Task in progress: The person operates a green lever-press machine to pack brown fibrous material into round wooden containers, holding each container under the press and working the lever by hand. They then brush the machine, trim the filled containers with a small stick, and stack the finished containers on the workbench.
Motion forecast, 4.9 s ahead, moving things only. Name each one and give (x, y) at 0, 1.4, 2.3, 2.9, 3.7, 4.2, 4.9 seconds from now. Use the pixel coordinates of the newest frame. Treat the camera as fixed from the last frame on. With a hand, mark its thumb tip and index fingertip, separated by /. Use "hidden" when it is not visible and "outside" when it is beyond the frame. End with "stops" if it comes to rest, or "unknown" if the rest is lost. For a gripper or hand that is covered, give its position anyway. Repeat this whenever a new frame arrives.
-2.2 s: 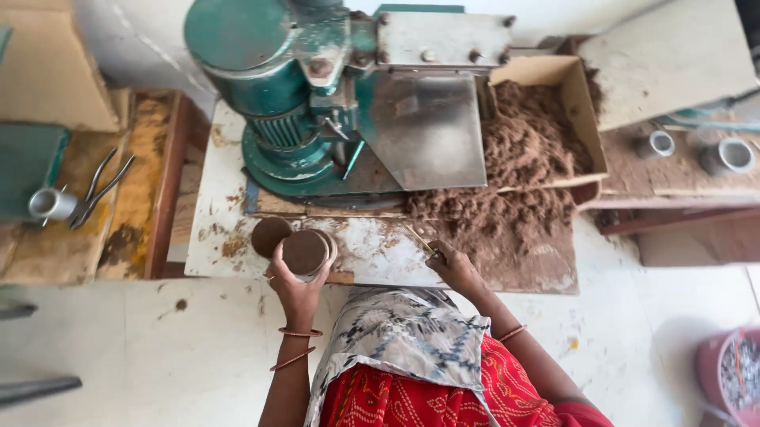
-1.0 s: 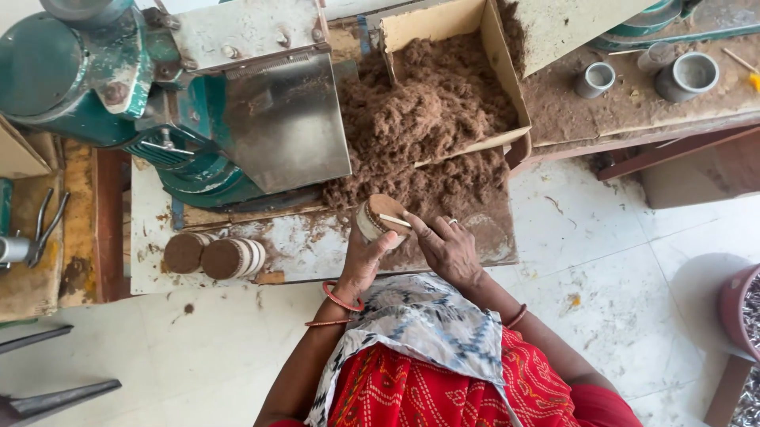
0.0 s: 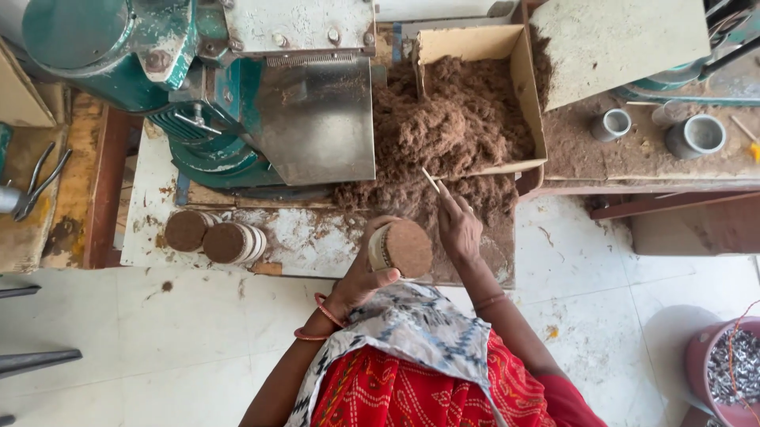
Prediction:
small pale trimming stick: (431, 180) (391, 242) (375, 237) (384, 243) (403, 186) (435, 217) (380, 226)
round brown fibre bundle with cream band: (400, 249) (360, 226) (358, 232) (356, 230) (385, 257) (287, 144) (287, 144)
round brown fibre bundle with cream band: (227, 243) (227, 243) (227, 243) (227, 243) (227, 243) (227, 243) (274, 236)
left hand: (394, 270)/(389, 218) (369, 247)/(357, 211) (361, 248)/(364, 218) (365, 251)/(358, 211) (385, 283)/(380, 221) (328, 186)/(263, 153) (299, 252)/(257, 220)
right hand: (437, 212)/(435, 190) (411, 239)/(405, 217) (392, 243)/(379, 219) (402, 247)/(395, 224) (413, 216)/(411, 198) (434, 242)/(438, 224) (388, 249)/(385, 227)

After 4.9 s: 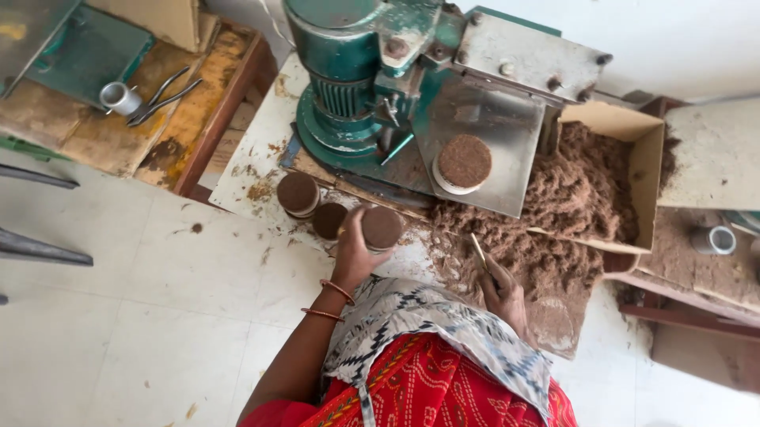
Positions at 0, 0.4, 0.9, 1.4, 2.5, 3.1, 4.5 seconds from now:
small pale trimming stick: (480, 250) (482, 234) (483, 238) (478, 254) (475, 254) (475, 253) (535, 263)
round brown fibre bundle with cream band: (381, 229) (465, 228) (480, 243) (478, 251) (472, 240) (474, 243) (469, 145)
left hand: (394, 250)/(365, 208) (466, 244)/(454, 211) (480, 257)/(472, 227) (479, 265)/(470, 236) (469, 258)/(463, 226) (472, 261)/(466, 227) (431, 210)/(381, 170)
right hand: (482, 274)/(485, 253) (493, 266)/(496, 237) (488, 263)/(498, 235) (487, 275)/(496, 249) (490, 268)/(498, 246) (485, 269)/(491, 245) (524, 287)/(535, 268)

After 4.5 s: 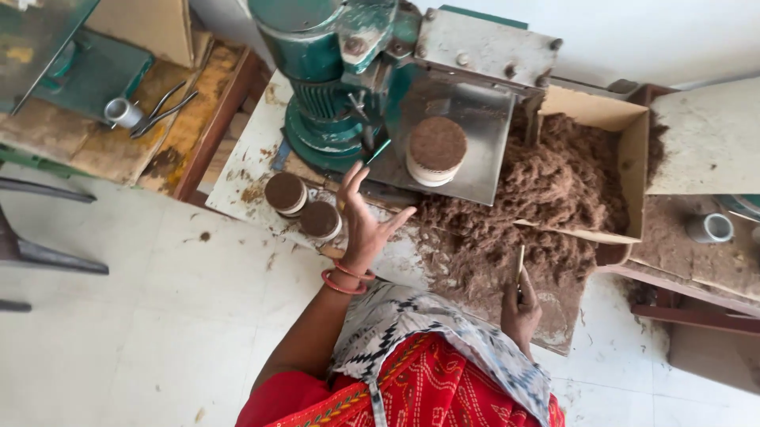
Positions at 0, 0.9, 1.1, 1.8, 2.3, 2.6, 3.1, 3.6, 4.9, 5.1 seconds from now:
small pale trimming stick: (520, 261) (456, 233) (467, 236) (489, 230) (498, 219) (464, 244) (460, 251) (475, 246) (458, 254) (460, 245)
round brown fibre bundle with cream band: (319, 221) (435, 234) (450, 228) (458, 230) (469, 242) (460, 235) (455, 231) (459, 231) stops
left hand: (408, 209)/(356, 171) (433, 256)/(429, 212) (453, 244)/(443, 210) (460, 261)/(449, 214) (463, 267)/(458, 219) (459, 255)/(454, 216) (453, 253)/(445, 217) (456, 252)/(447, 211) (452, 252)/(450, 217) (453, 255)/(452, 220)
right hand: (510, 285)/(520, 267) (467, 260)/(467, 233) (476, 264)/(480, 236) (488, 259)/(499, 235) (496, 246)/(507, 224) (470, 261)/(478, 234) (471, 266)/(478, 240) (481, 258)/(491, 234) (469, 271)/(473, 246) (468, 266)/(473, 239)

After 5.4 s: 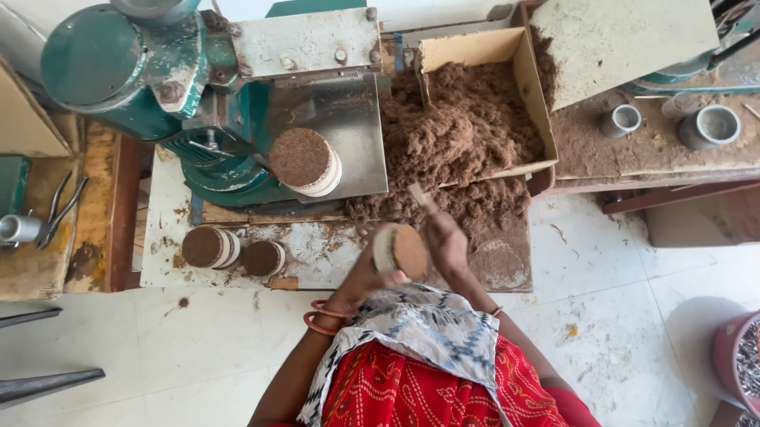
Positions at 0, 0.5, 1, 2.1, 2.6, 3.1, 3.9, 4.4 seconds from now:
small pale trimming stick: (420, 196) (461, 215) (479, 233) (399, 241) (446, 203) (399, 223) (429, 187) (401, 197)
round brown fibre bundle with cream band: (400, 251) (295, 153) (286, 139) stops
round brown fibre bundle with cream band: (262, 259) (262, 259) (269, 255) (387, 227) (412, 255) (386, 234) (407, 260) (396, 250)
left hand: (406, 276)/(399, 224) (339, 172)/(263, 135) (296, 256)/(245, 260) (400, 247)/(381, 211) (415, 277)/(407, 226) (396, 248)/(392, 219) (406, 271)/(407, 229) (403, 264)/(400, 221)
right hand: (433, 218)/(432, 198) (458, 239)/(463, 217) (470, 255)/(478, 236) (418, 260)/(411, 232) (446, 225)/(446, 204) (411, 243)/(407, 213) (435, 215)/(434, 195) (424, 220)/(423, 198)

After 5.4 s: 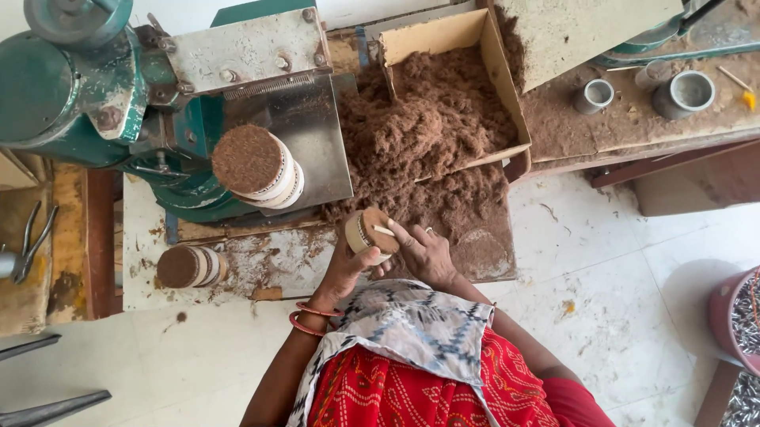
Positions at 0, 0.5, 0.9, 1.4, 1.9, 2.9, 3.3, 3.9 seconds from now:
small pale trimming stick: (385, 231) (424, 179) (378, 194) (380, 212) (411, 208) (431, 225) (393, 223) (392, 230)
round brown fibre bundle with cream band: (373, 234) (366, 240) (379, 246) (371, 239) (331, 190) (328, 168) stops
round brown fibre bundle with cream band: (179, 267) (179, 267) (179, 267) (179, 267) (179, 267) (195, 258) (369, 241) (381, 224)
left hand: (374, 249)/(366, 212) (365, 254)/(357, 214) (382, 262)/(379, 218) (377, 254)/(374, 216) (372, 213)/(310, 170) (228, 251)/(172, 261) (375, 266)/(359, 212) (384, 238)/(382, 209)
right hand: (402, 246)/(392, 220) (420, 209)/(423, 183) (412, 216)/(400, 190) (409, 219)/(395, 197) (419, 232)/(416, 206) (435, 253)/(436, 236) (413, 248)/(407, 222) (407, 252)/(406, 222)

